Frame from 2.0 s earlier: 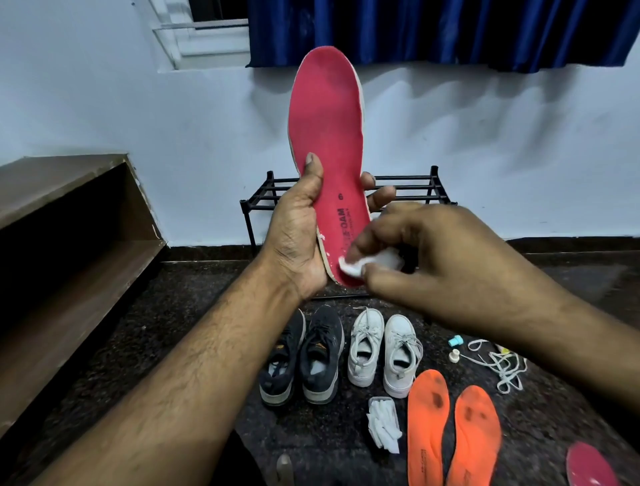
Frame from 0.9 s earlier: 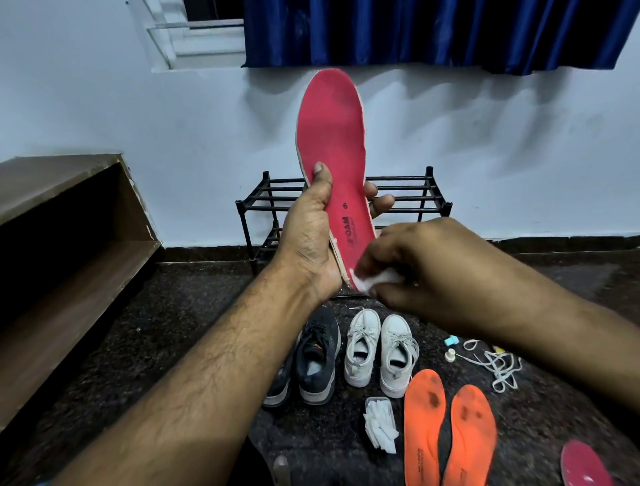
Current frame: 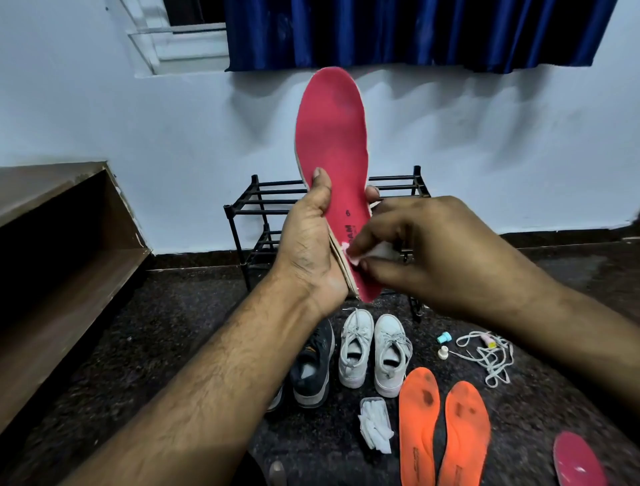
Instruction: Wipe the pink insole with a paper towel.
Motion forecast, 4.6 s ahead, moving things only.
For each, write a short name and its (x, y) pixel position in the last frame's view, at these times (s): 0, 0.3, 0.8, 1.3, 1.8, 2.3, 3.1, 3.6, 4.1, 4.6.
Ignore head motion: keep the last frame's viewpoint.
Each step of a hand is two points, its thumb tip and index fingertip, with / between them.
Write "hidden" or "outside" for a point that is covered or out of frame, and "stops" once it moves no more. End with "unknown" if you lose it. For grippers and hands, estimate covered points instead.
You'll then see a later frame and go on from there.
pink insole: (342, 183) (341, 183) (354, 191) (361, 196) (361, 195) (364, 195) (368, 189) (347, 196) (356, 191) (362, 196)
crumpled white paper towel: (370, 253) (388, 249) (388, 269) (387, 287) (392, 269) (368, 241) (376, 238) (349, 279) (368, 244) (382, 229)
left hand: (329, 164)/(378, 192) (330, 164)/(379, 194) (340, 170)/(377, 190) (344, 172)/(397, 209) (340, 163)/(396, 201) (345, 160)/(386, 200) (352, 163)/(397, 205) (324, 164)/(371, 200) (331, 164)/(389, 197) (336, 168)/(398, 197)
right hand: (364, 265)/(347, 258) (385, 257)/(363, 249) (418, 239)/(415, 256) (387, 294)/(361, 288) (380, 275)/(370, 270) (360, 247)/(345, 235) (365, 241)/(349, 227) (372, 273)/(333, 277) (364, 251)/(347, 237) (381, 230)/(370, 223)

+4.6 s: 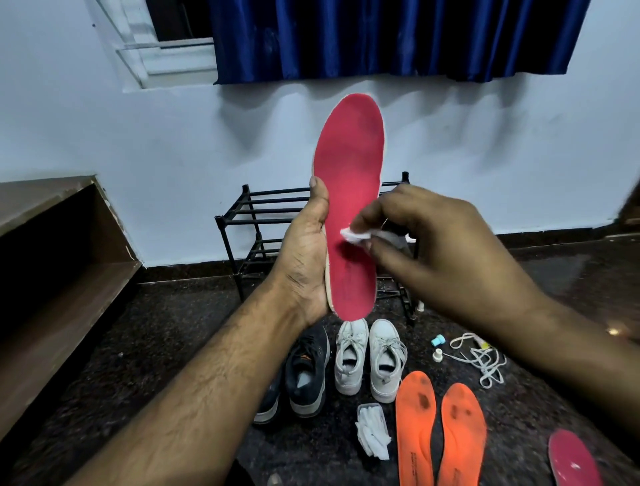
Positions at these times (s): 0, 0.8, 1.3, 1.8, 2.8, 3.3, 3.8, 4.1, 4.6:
pink insole: (348, 205) (358, 219) (352, 230) (353, 240) (376, 301) (382, 297) (436, 288) (514, 276) (531, 276)
crumpled white paper towel: (368, 238) (356, 258) (376, 221) (349, 343) (405, 239) (433, 211) (509, 200) hidden hidden
left hand: (323, 179)/(383, 205) (337, 191)/(383, 218) (333, 195)/(385, 221) (356, 199)/(382, 236) (380, 217)/(418, 259) (381, 213)/(418, 257) (419, 196)/(453, 238) (458, 166)/(493, 211) (464, 195)/(486, 215)
right hand: (367, 238)/(356, 232) (367, 265)/(347, 255) (376, 227)/(373, 223) (359, 343)/(344, 336) (404, 241)/(406, 234) (426, 210)/(429, 204) (500, 194)/(504, 190) (553, 266)/(515, 265) (525, 264)/(538, 279)

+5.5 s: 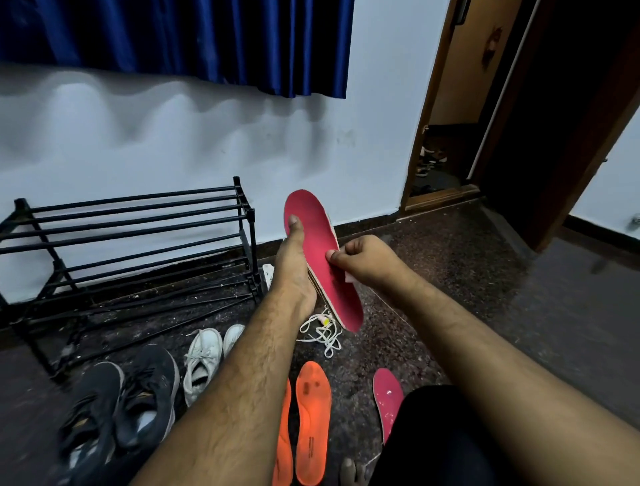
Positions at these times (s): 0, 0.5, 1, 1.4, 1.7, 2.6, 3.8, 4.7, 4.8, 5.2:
pink insole: (322, 259) (337, 322) (345, 380) (351, 368) (358, 371) (285, 405) stops
pink insole with white specks: (389, 406) (389, 406) (389, 406) (389, 406) (386, 406) (373, 349) (141, 245) (105, 234) (110, 233) (148, 253)
crumpled white paper towel: (350, 277) (359, 327) hidden hidden hidden hidden (240, 217) (181, 204) (183, 206) (224, 168)
left hand: (297, 216)/(325, 238) (340, 316)/(336, 315) (350, 434)/(345, 422) (355, 420)/(347, 408) (372, 420)/(369, 405) (364, 339)/(367, 345) (105, 180)/(207, 209) (51, 158)/(177, 198) (53, 161)/(186, 199) (130, 183)/(213, 214)
right hand: (325, 253)/(334, 271) (342, 310)/(352, 325) (354, 401)/(364, 416) (356, 389)/(365, 403) (384, 390)/(386, 397) (382, 340)/(383, 352) (228, 172)/(225, 186) (175, 199)/(179, 231) (176, 201)/(186, 232) (212, 169)/(221, 166)

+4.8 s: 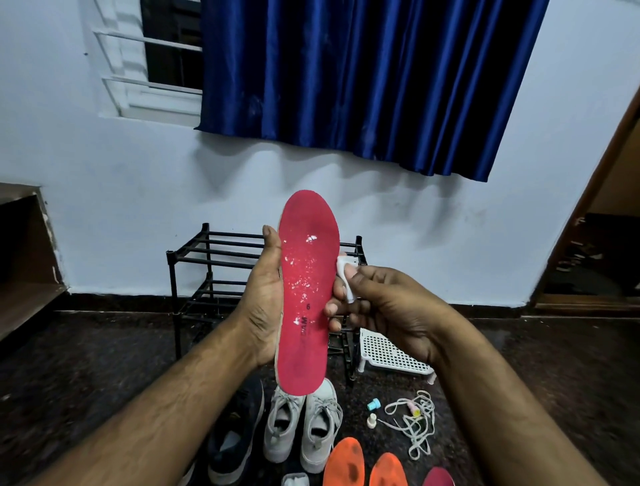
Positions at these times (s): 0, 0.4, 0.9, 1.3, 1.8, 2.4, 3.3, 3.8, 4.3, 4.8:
pink insole with white specks: (306, 291) (323, 311) (320, 331) (320, 338) (320, 340) (316, 347) (312, 349) (310, 348) (318, 349) (317, 352)
crumpled white paper towel: (346, 273) (386, 247) (355, 269) (355, 288) (361, 268) (373, 260) (363, 278) (351, 305) (367, 267) (373, 268)
left hand: (276, 223)/(351, 268) (315, 246)/(365, 283) (311, 244)/(371, 288) (320, 250)/(376, 297) (316, 249)/(373, 297) (327, 258)/(375, 308) (324, 259)/(371, 309) (325, 261)/(375, 310) (333, 260)/(377, 308) (335, 260)/(377, 313)
right hand: (341, 267)/(343, 295) (376, 246)/(384, 244) (356, 273)/(348, 263) (345, 285)/(346, 282) (346, 266)/(356, 266) (361, 256)/(370, 254) (360, 276)/(361, 271) (338, 303)/(351, 299) (359, 268)/(367, 265) (369, 266)/(375, 263)

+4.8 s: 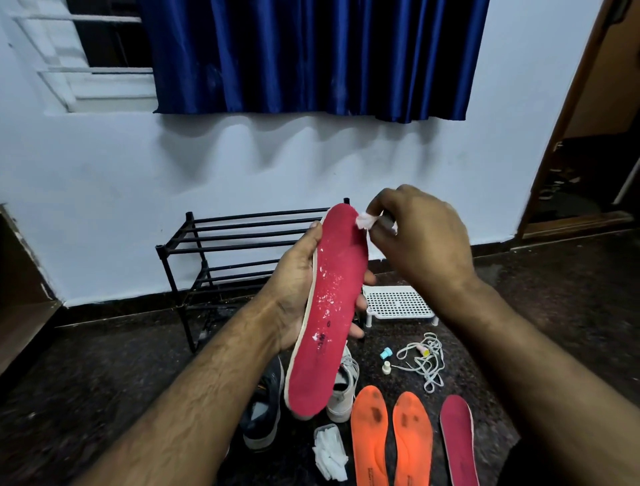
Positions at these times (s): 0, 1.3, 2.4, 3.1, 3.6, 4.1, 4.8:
pink insole with white specks: (330, 306) (336, 308) (323, 312) (318, 307) (323, 308) (328, 316) (316, 319)
crumpled white paper towel: (368, 220) (354, 220) (347, 228) (338, 245) (354, 230) (359, 225) (340, 233)
left hand: (330, 218)/(380, 262) (316, 218)/(389, 256) (313, 215)/(380, 257) (311, 213)/(370, 258) (311, 214)/(376, 260) (334, 223)/(386, 271) (340, 222)/(385, 269)
right hand: (365, 218)/(370, 215) (345, 222)/(353, 222) (338, 229)/(347, 231) (326, 247)/(338, 248) (351, 234)/(355, 225) (356, 230)/(360, 221) (341, 240)/(342, 228)

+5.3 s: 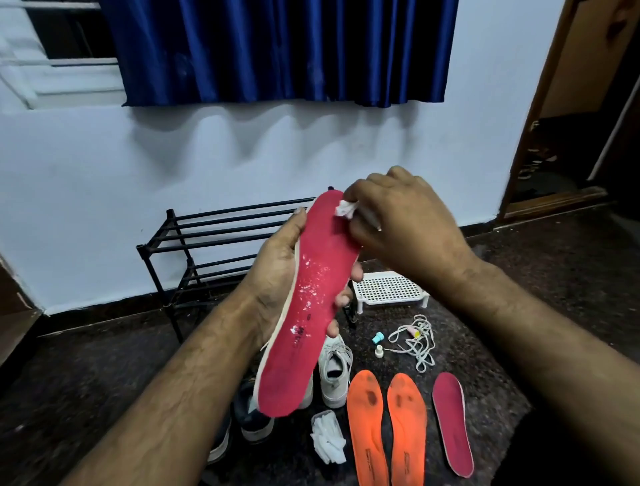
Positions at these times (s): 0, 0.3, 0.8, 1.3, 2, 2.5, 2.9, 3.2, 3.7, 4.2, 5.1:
pink insole with white specks: (310, 299) (303, 298) (310, 291) (310, 285) (325, 278) (321, 276) (326, 274) (324, 272) (329, 276) (325, 273) (313, 268)
crumpled white paper towel: (348, 209) (318, 259) (319, 256) (316, 254) (360, 206) (351, 220) (348, 218) (360, 211) (363, 227) (353, 248) (322, 288)
left hand: (311, 204)/(367, 247) (310, 202)/(355, 246) (308, 197)/(357, 239) (312, 200)/(359, 232) (330, 213)/(380, 241) (320, 211)/(371, 238) (327, 211)/(374, 240) (324, 208)/(375, 235) (326, 206)/(377, 236) (323, 206)/(365, 240) (312, 204)/(350, 233)
right hand: (353, 216)/(348, 203) (318, 270)/(319, 253) (319, 260)/(319, 252) (311, 257)/(316, 254) (349, 204)/(360, 208) (340, 222)/(346, 218) (336, 216)/(347, 218) (349, 213)/(353, 209) (353, 228)/(360, 227) (341, 256)/(344, 251) (318, 292)/(317, 285)

